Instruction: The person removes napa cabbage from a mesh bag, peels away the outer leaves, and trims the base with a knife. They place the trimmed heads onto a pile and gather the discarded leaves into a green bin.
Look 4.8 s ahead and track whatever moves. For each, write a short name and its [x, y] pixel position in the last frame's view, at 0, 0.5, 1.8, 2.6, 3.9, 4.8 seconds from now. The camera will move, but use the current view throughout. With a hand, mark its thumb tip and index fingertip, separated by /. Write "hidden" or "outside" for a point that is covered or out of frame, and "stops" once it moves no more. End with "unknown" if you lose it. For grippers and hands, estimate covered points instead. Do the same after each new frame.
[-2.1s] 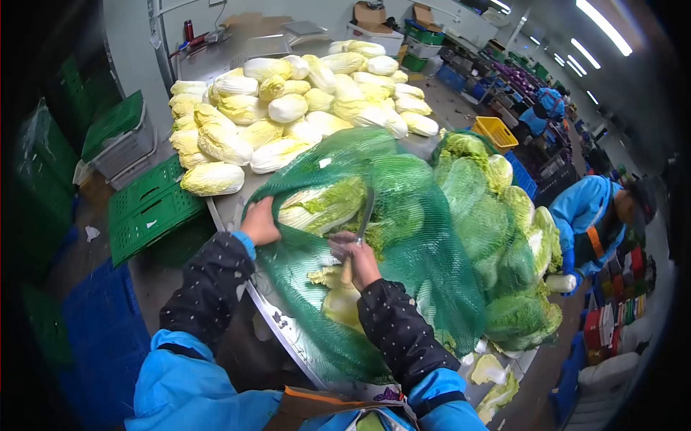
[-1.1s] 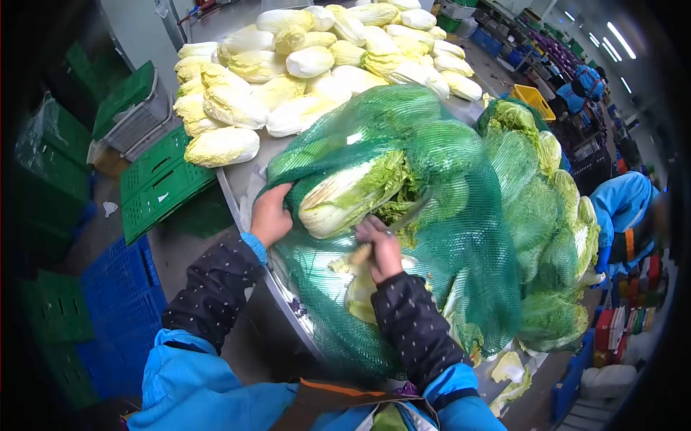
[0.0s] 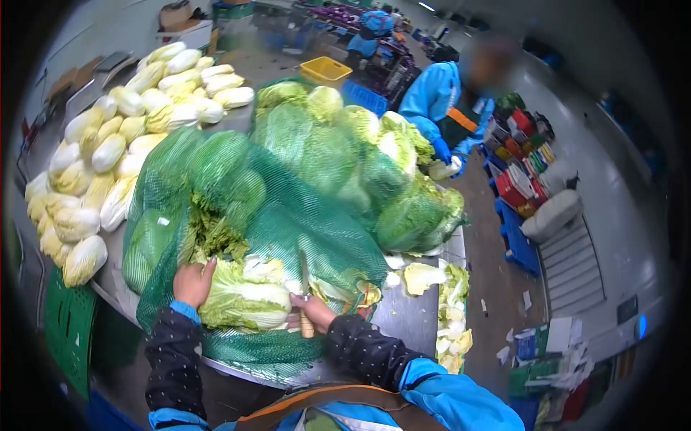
curved knife with wooden handle: [306, 291] [430, 302] hidden [468, 336] [422, 344] [439, 341]
napa cabbage: [246, 295] [392, 326] [410, 343] [420, 341] [410, 332] [393, 275]
left hand: [216, 263]/[203, 270] [419, 358]/[407, 312] [454, 335]/[445, 311] [411, 359]/[405, 326] [404, 343]/[394, 317] [398, 259]/[395, 258]
right hand: [290, 291]/[286, 299] [420, 306]/[406, 295] [428, 331]/[432, 322] [466, 349]/[469, 340] [423, 355]/[421, 350] [442, 354]/[441, 355]

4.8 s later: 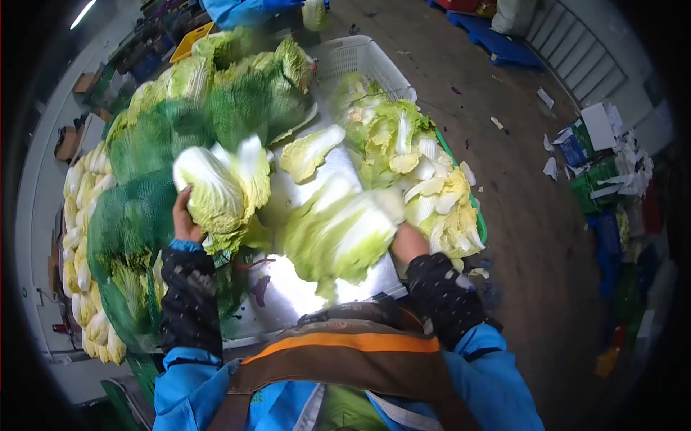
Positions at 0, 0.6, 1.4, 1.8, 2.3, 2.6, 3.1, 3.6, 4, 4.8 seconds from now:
curved knife with wooden handle: [344, 230] [336, 226] [320, 219] [300, 218] [261, 215] [276, 223] [295, 234] [302, 230] [304, 238] [304, 274]
napa cabbage: [216, 196] [302, 270] [298, 280] [269, 301] [225, 272] [238, 265] [240, 256] [250, 243] [258, 248] [261, 244]
left hand: [190, 187]/[207, 179] [312, 305]/[280, 237] [288, 285]/[260, 262] [247, 310]/[261, 301] [218, 292]/[192, 240] [200, 279]/[186, 240] [183, 293]/[200, 274] [264, 272]/[233, 265] [273, 312]/[272, 293] [258, 268]/[238, 252]
right hand: [395, 233]/[399, 232] [310, 262]/[316, 240] [302, 249]/[318, 233] [318, 225]/[328, 201] [256, 273]/[250, 236] [283, 281]/[267, 267] [291, 273]/[285, 255] [277, 284]/[286, 236] [299, 258]/[288, 257] [282, 255]/[277, 252]

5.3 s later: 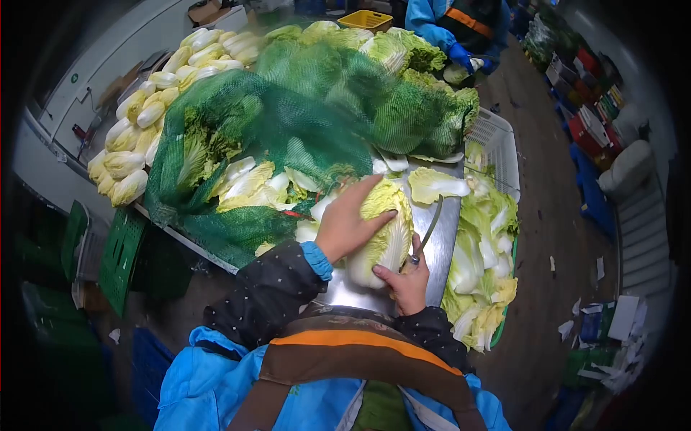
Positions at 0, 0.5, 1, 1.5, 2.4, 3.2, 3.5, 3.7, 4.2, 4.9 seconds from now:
curved knife with wooden handle: [425, 237] [407, 263] [430, 250] [449, 242] [374, 218] [274, 201] [226, 180] [218, 187] [212, 121] [233, 112]
green mesh bag: [248, 167] [248, 167] [248, 167] [248, 167] [248, 167] [248, 167] [248, 167] [257, 161] [250, 153] [230, 145]
napa cabbage: [381, 232] [364, 253] [405, 223] [391, 225] [175, 205] [117, 142] stops
left hand: [388, 213]/[375, 171] [324, 208]/[337, 209] [389, 256]/[375, 215] [391, 257]/[368, 204] [154, 216]/[179, 203] [127, 136]/[119, 139] [190, 191]/[203, 170] [164, 182]/[167, 175] [188, 128]/[189, 122] [221, 95]/[225, 89]
right hand: [376, 267]/[407, 234] [381, 283]/[380, 269] [406, 251]/[406, 247] [406, 254]/[418, 241] [366, 253]/[369, 244] [267, 217]/[270, 211] [213, 184]/[220, 187] [207, 192]/[210, 199] [202, 134]/[203, 133] [243, 69]/[258, 69]

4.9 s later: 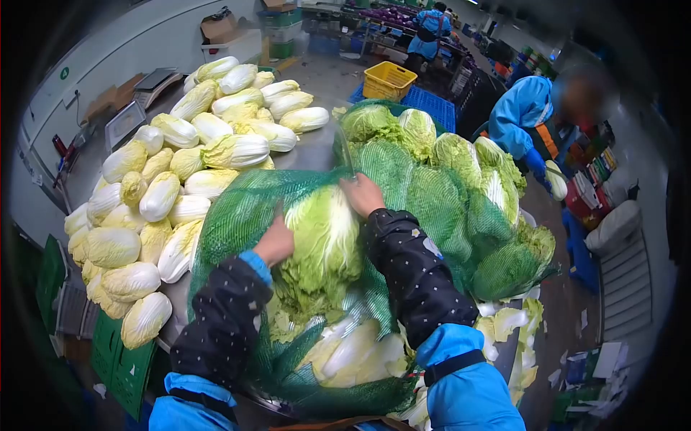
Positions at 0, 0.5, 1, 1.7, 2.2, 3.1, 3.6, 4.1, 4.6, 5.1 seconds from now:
curved knife with wooden handle: [384, 306] [426, 309] [476, 375] [504, 412] [514, 406] [544, 389] [505, 396] [502, 393] [506, 391] [511, 390]
green mesh bag: [302, 280] [351, 311] stops
napa cabbage: [322, 242] [357, 330] [467, 370] [473, 396] [470, 395] [485, 385] [483, 388] [483, 389] [481, 374] [491, 348]
left hand: [316, 231]/[314, 214] [348, 378]/[350, 345] [456, 408]/[485, 400] [480, 418]/[504, 389] [478, 411]/[496, 391] [494, 404]/[510, 370] [489, 409]/[509, 378] [489, 409]/[507, 380] [500, 381]/[497, 351] [514, 357]/[496, 334]
right hand: [340, 181]/[353, 179] [407, 324]/[394, 306] [487, 381]/[488, 373] [495, 421]/[502, 412] [503, 414]/[508, 408] [538, 391]/[544, 386] [500, 409]/[503, 406] [494, 406]/[498, 401] [494, 401]/[495, 397] [500, 398]/[504, 393]

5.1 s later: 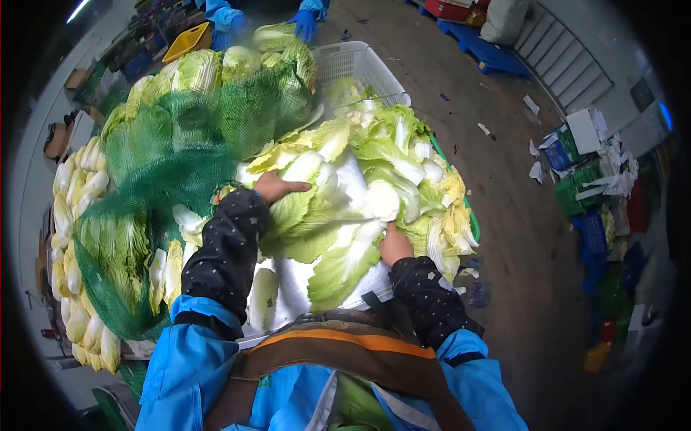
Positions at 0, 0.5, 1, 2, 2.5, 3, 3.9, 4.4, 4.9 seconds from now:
curved knife with wooden handle: [342, 228] [317, 225] [328, 233] [343, 217] hidden hidden [240, 253] [230, 270] [235, 280]
napa cabbage: [302, 192] [279, 260] [319, 290] [304, 251] [308, 252] [249, 219] [105, 334] [54, 283] hidden
left hand: [307, 187]/[280, 176] [286, 290]/[253, 247] [298, 264]/[294, 245] [309, 278]/[281, 231] [276, 258]/[299, 231] [230, 261]/[226, 219] [100, 340]/[112, 323] [51, 285]/[58, 280] [86, 270]/[95, 250]
right hand: [384, 239]/[390, 229] [295, 257]/[302, 235] [311, 262]/[327, 241] [322, 251]/[325, 230] [306, 267]/[320, 239] [374, 240]/[388, 235] [253, 282]/[252, 273] [232, 298]/[239, 291] [228, 305]/[233, 292]

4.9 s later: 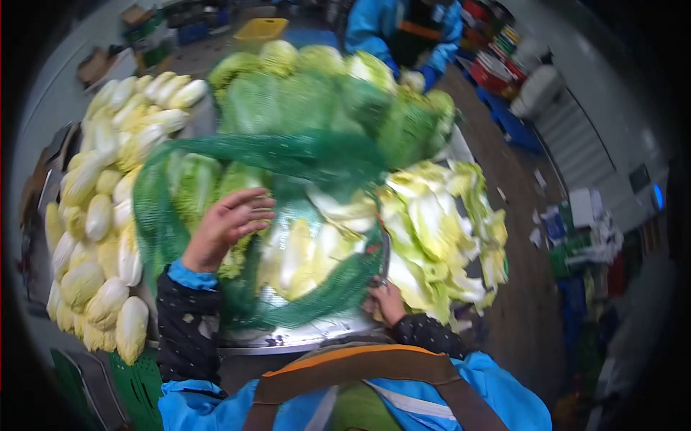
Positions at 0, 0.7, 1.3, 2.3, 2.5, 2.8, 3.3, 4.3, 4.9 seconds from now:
curved knife with wooden handle: [383, 269] [469, 242] [496, 237] [509, 243] [508, 253] [506, 249] [414, 256] [421, 255] [421, 260]
napa cabbage: [240, 199] [240, 199] [240, 199] [240, 199] [240, 199] [240, 199] [246, 206] [311, 247] [394, 295]
pile of loose cabbage leaves: [426, 232] [447, 212] [467, 219] [470, 209] [491, 215] [485, 217] stops
left hand: [249, 211]/[260, 190] [459, 225]/[451, 207] [484, 224]/[496, 204] [466, 215]/[464, 184] [492, 225]/[486, 202] [462, 236]/[458, 221] [246, 201]/[232, 195] [328, 247]/[318, 211] [405, 317]/[360, 286]
right hand: [370, 292]/[371, 281] [468, 256]/[462, 249] [488, 238]/[489, 244] [497, 248]/[499, 250] [496, 260]/[498, 260] [494, 263]/[495, 261] [415, 286]/[415, 283] [414, 276]/[416, 274] [421, 283]/[418, 279]

